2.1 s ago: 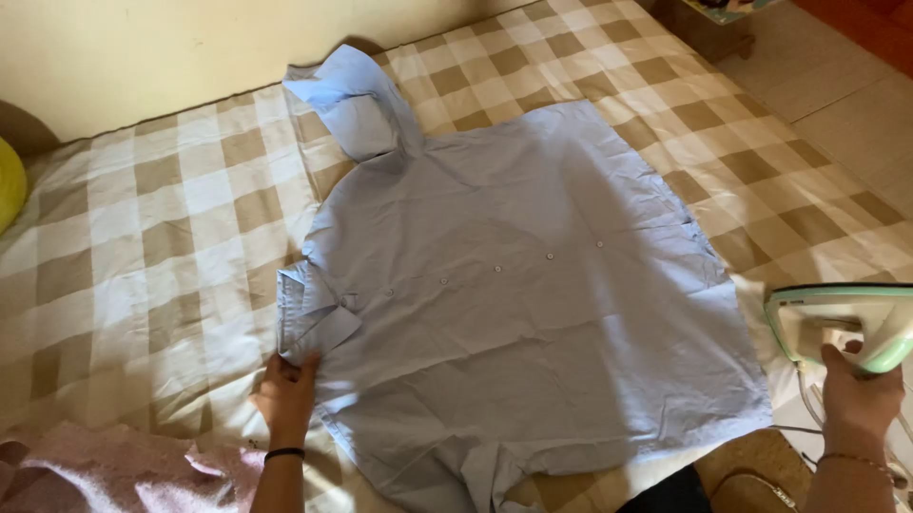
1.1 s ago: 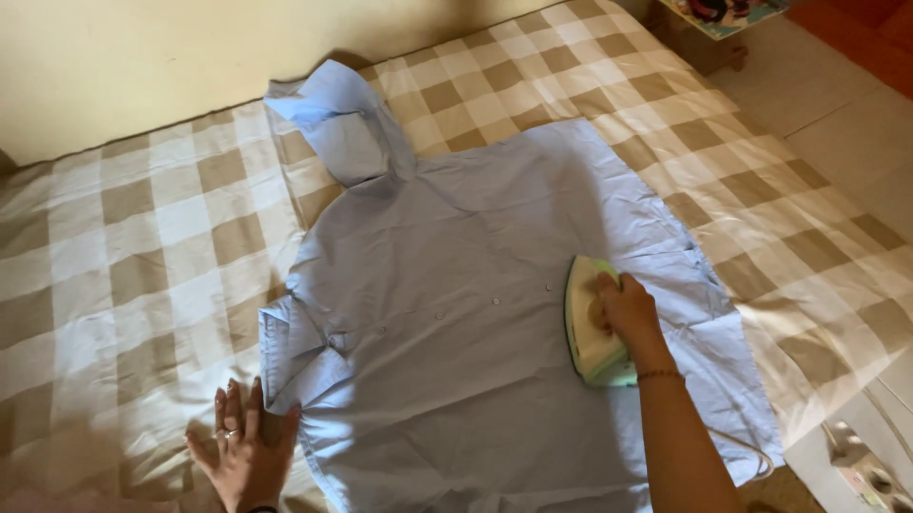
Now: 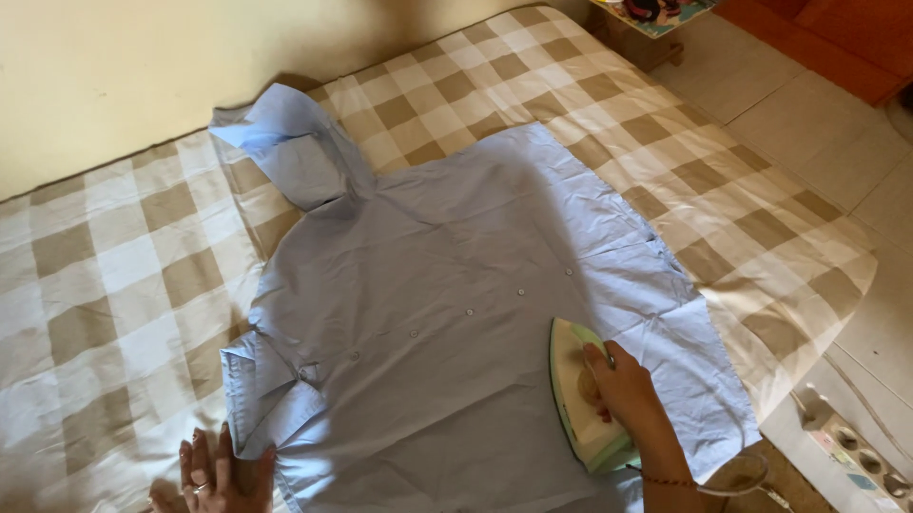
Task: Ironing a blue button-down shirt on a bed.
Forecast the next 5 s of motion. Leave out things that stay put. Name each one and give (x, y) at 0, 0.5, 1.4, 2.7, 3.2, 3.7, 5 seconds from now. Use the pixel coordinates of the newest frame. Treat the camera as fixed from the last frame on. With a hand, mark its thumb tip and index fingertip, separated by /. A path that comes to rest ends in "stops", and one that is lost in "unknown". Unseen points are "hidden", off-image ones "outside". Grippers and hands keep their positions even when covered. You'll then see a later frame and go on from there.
green and cream clothes iron: (592, 395) (575, 333) (608, 372) (662, 377) (664, 290) (656, 358) (351, 443)
right hand: (584, 342)/(587, 356) (571, 284)/(572, 303) (607, 322)/(615, 338) (666, 318)/(668, 342) (648, 288)/(687, 257) (643, 359)/(655, 318) (348, 467)/(329, 434)

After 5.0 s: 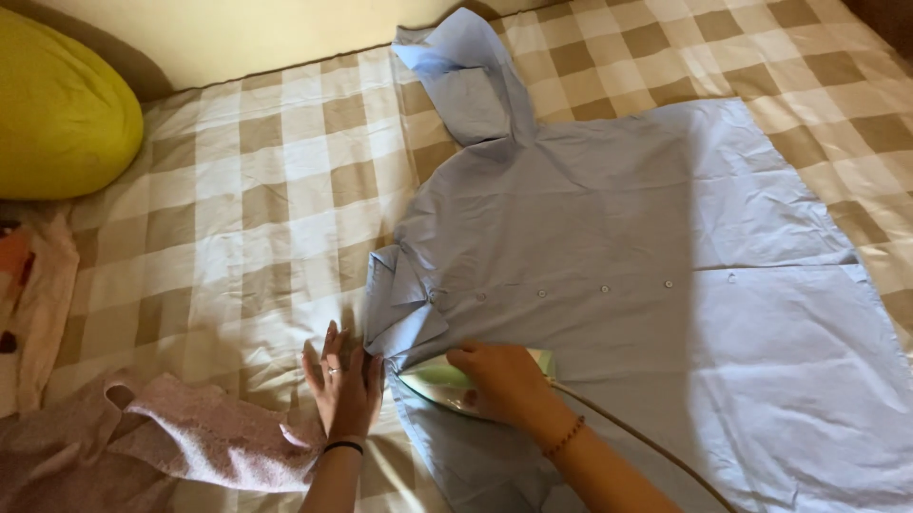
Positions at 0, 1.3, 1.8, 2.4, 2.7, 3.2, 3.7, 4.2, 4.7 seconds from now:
green and cream clothes iron: (478, 382) (475, 392) (481, 400) (474, 390) (478, 386) (468, 395) (462, 392) (463, 396) (511, 399)
left hand: (378, 355)/(361, 344) (365, 328)/(358, 332) (371, 327)/(363, 333) (372, 329)/(363, 331) (368, 330)/(360, 335) (363, 329)/(360, 333) (363, 337)/(353, 325) (384, 331)/(372, 327) (375, 329)/(366, 329)
right hand: (470, 401)/(461, 367) (445, 391)/(458, 357) (454, 362)/(459, 362) (456, 348)/(459, 348) (453, 337)/(462, 330) (446, 355)/(452, 343) (437, 360)/(447, 350) (442, 365)/(457, 351) (502, 360)/(509, 370)

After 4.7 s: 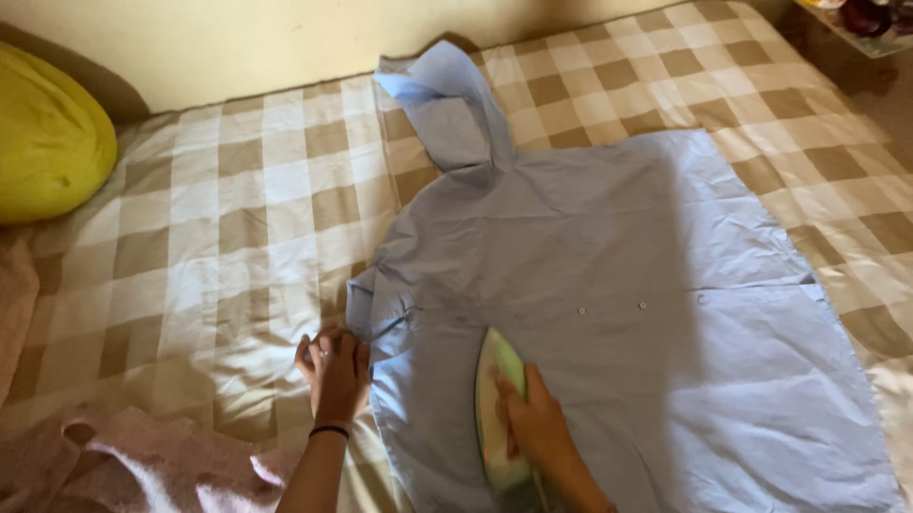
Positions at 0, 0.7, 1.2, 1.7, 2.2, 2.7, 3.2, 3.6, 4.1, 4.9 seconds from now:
green and cream clothes iron: (506, 415) (500, 360) (500, 359) (512, 375) (531, 400) (565, 372) (561, 364) (560, 399) (572, 410) (614, 372)
left hand: (364, 347)/(355, 346) (368, 343)/(334, 315) (367, 341)/(336, 309) (368, 343)/(336, 311) (369, 346)/(338, 314) (370, 345)/(337, 313) (371, 346)/(339, 314) stops
right hand: (497, 376)/(503, 385) (488, 322)/(498, 326) (489, 324)/(505, 326) (501, 344)/(517, 344) (523, 370)/(533, 381) (562, 337)/(566, 352) (557, 327)/(564, 346) (554, 361)/(558, 375) (564, 368)/(569, 381) (616, 329)/(622, 346)

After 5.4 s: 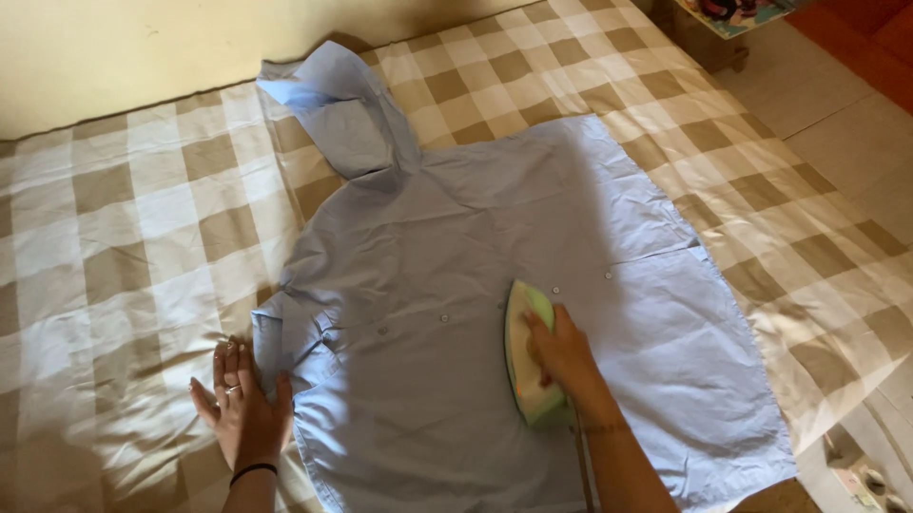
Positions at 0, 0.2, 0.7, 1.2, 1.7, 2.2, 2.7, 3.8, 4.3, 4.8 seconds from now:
green and cream clothes iron: (535, 355) (540, 351) (537, 341) (541, 355) (589, 434) (453, 430) (410, 418) (365, 463) (418, 477) (574, 451)
left hand: (282, 376)/(241, 345) (281, 377)/(239, 347) (281, 376)/(240, 347) (278, 377)/(240, 347) (283, 375)/(241, 348) (275, 380)/(234, 353) (273, 381)/(234, 355) (249, 385)/(242, 384) (251, 385)/(243, 384) (255, 382)/(249, 382)
right hand: (527, 314)/(536, 330) (530, 316)/(541, 330) (524, 303)/(541, 319) (528, 320)/(543, 334) (558, 423)/(553, 405) (428, 448)/(428, 415) (377, 449)/(384, 414) (309, 454)/(334, 428) outside/(393, 489) (539, 451)/(543, 441)

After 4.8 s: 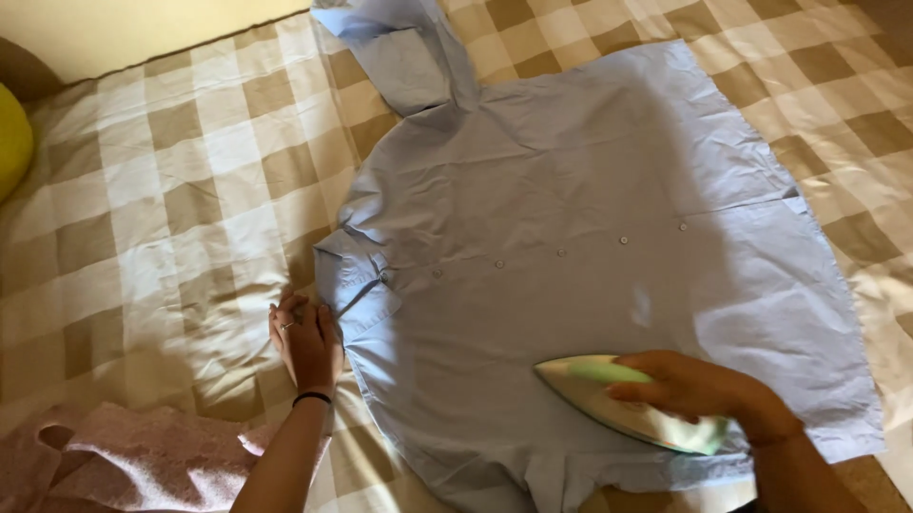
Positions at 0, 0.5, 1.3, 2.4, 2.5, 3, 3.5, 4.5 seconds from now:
green and cream clothes iron: (635, 402) (500, 385) (578, 382) (483, 372) (468, 365) (452, 338) (400, 347) (519, 357)
left hand: (325, 309)/(319, 308) (320, 308)/(314, 302) (322, 302)/(314, 298) (316, 308)/(307, 304) (310, 310)/(296, 307) (397, 448)/(392, 465) (398, 465)/(399, 475) (390, 463)/(395, 478)
right hand: (597, 398)/(601, 390) (473, 381)/(486, 365) (552, 378)/(555, 370) (478, 385)/(466, 339) (461, 383)/(454, 329) (447, 360)/(439, 314) (387, 357)/(371, 315) (508, 364)/(517, 324)

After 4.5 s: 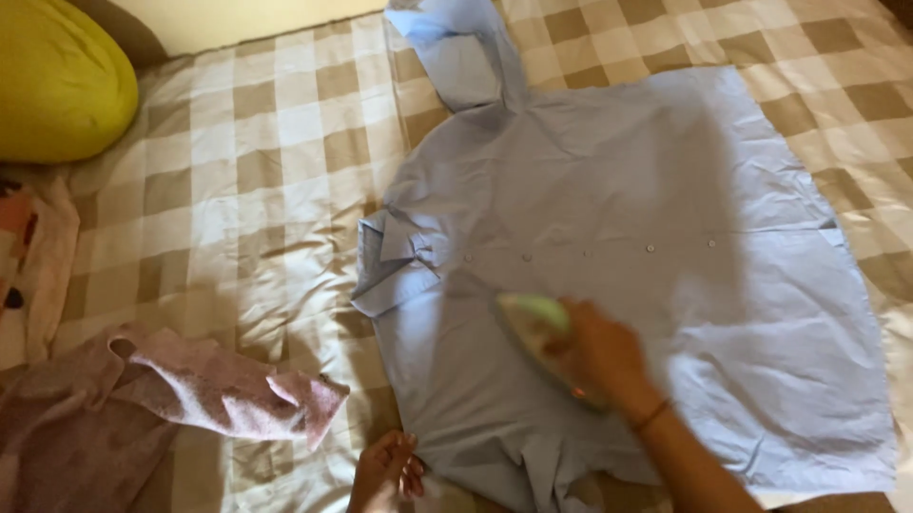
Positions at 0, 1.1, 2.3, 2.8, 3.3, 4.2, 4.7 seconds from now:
green and cream clothes iron: (556, 349) (617, 415) (515, 364) (492, 320) (445, 317) (465, 394) (438, 358)
right hand: (545, 354)/(557, 317) (608, 427)/(605, 378) (508, 374)/(508, 329) (474, 326)/(486, 288) (427, 325)/(430, 280) (445, 409)/(450, 358) (424, 359)/(433, 330)

